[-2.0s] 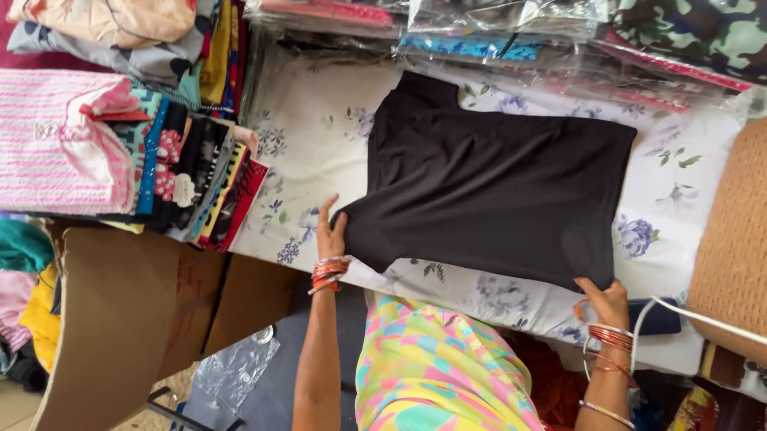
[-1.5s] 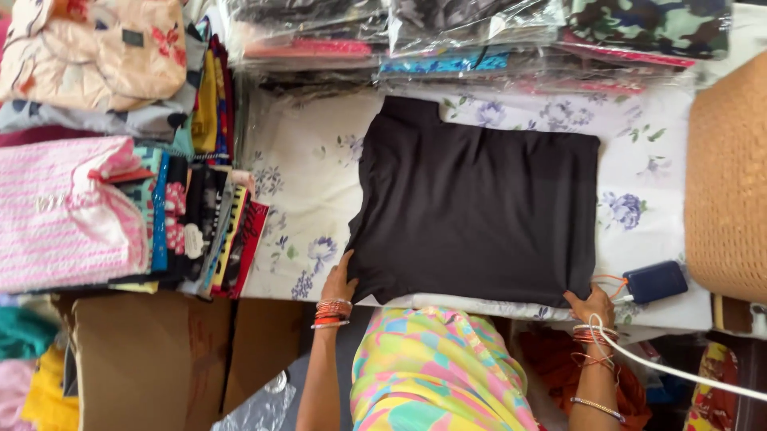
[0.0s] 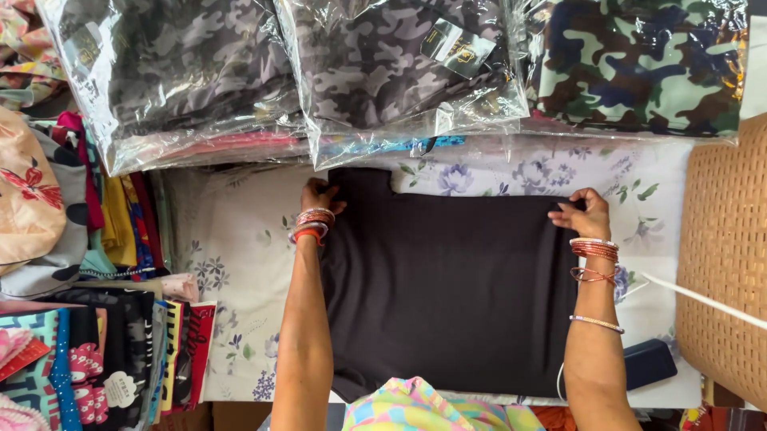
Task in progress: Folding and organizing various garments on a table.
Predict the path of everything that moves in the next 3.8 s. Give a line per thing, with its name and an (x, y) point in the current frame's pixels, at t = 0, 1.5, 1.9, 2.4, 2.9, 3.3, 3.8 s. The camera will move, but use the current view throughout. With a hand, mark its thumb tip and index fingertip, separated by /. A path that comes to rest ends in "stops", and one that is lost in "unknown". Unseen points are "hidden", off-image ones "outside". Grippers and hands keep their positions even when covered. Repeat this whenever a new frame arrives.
black T-shirt: (449, 293) (446, 274) (457, 286) (453, 293) (443, 307) (457, 301) (457, 301)
left hand: (337, 187)/(329, 183) (309, 337)/(298, 339) (330, 351)/(310, 337) (324, 361)/(307, 334) (334, 332)/(316, 312) (357, 314)/(335, 290) (337, 312)/(317, 289)
right hand: (562, 205)/(572, 199) (553, 383)/(562, 369) (563, 382)/(566, 365) (586, 383)/(581, 374) (543, 373)/(551, 360) (527, 343)/(556, 325) (620, 345)/(682, 362)

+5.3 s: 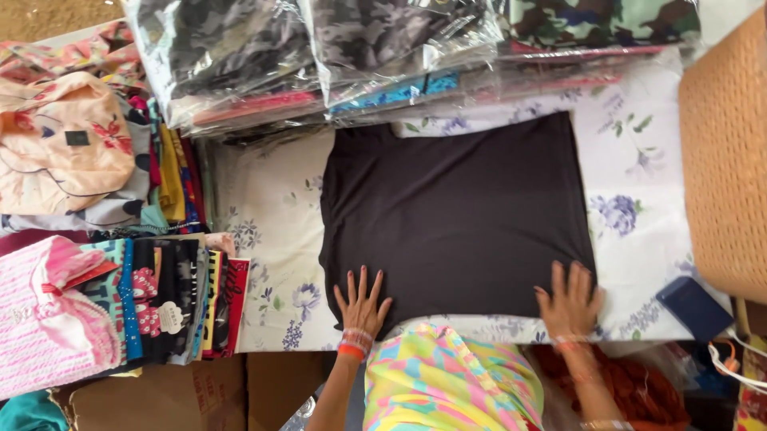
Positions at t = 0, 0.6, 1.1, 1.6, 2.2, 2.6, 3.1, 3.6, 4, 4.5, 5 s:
black T-shirt: (457, 224) (457, 224) (457, 224) (457, 224) (457, 224) (457, 224) (457, 224) (457, 224) (450, 222) (444, 224) (440, 223)
left hand: (390, 300)/(378, 273) (380, 209)/(365, 191) (341, 170)/(334, 167) (361, 166)/(351, 146) (391, 189)/(366, 164) (340, 188)/(321, 171) (404, 279)/(392, 253) (347, 316)/(317, 313) (348, 316)/(337, 319) (362, 332)/(324, 319) (363, 344)/(353, 332)
right hand: (536, 287)/(558, 261) (469, 240)/(486, 209) (548, 207)/(571, 183) (515, 147)/(525, 121) (499, 172)/(518, 143) (535, 193)/(554, 167) (486, 282)/(493, 250) (541, 317)/(558, 286) (518, 322)/(529, 292) (519, 324)/(531, 295) (524, 321)/(535, 295)

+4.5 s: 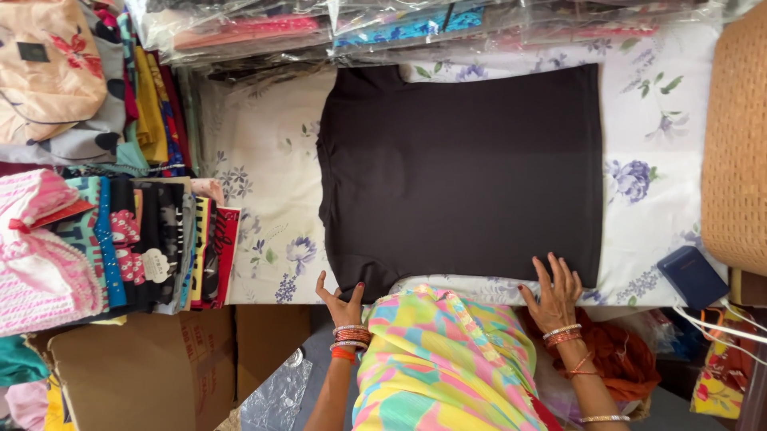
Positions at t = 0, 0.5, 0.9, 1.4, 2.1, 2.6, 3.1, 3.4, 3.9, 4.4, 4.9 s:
black T-shirt: (461, 181) (454, 179) (460, 173) (460, 170) (452, 153) stops
left hand: (362, 285)/(323, 270) (361, 296)/(351, 284) (359, 265)/(356, 253) (355, 259)/(350, 249) (347, 173)/(341, 162) (325, 207)/(316, 211) (320, 204)/(315, 205) (326, 223)/(314, 208) (324, 222)/(323, 216) (320, 212)/(318, 210) (312, 214)/(308, 216)
right hand: (520, 286)/(536, 259) (526, 283)/(541, 259) (519, 284)/(535, 257) (551, 277)/(551, 260) (576, 190)/(581, 184) (579, 193)/(596, 182) (582, 204)/(598, 192) (578, 222)/(603, 201) (588, 223)/(599, 210) (588, 216)/(604, 199) (605, 218)/(605, 213)

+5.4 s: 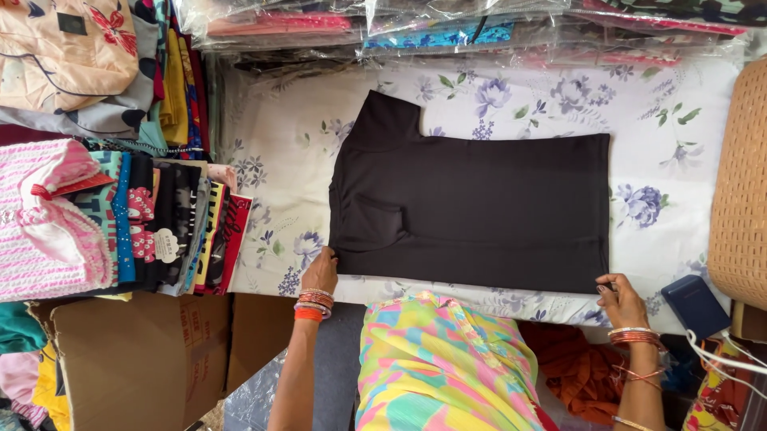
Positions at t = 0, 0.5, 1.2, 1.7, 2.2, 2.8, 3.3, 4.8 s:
black T-shirt: (467, 208) (465, 209) (465, 209) (465, 209) (471, 208) (472, 228) (472, 237) (469, 240)
left hand: (335, 258)/(329, 255) (408, 255)/(398, 225) (397, 198)/(388, 182) (379, 137)/(360, 110) (380, 134)/(365, 118) (355, 207)/(354, 197) (358, 242)/(351, 222) (361, 251)/(376, 245)
right hand: (602, 290)/(600, 282) (477, 278)/(487, 244) (565, 203)/(578, 178) (586, 160)/(568, 129) (576, 159)/(575, 149) (577, 210)/(581, 202) (579, 225)/(580, 214) (575, 242)/(577, 234)

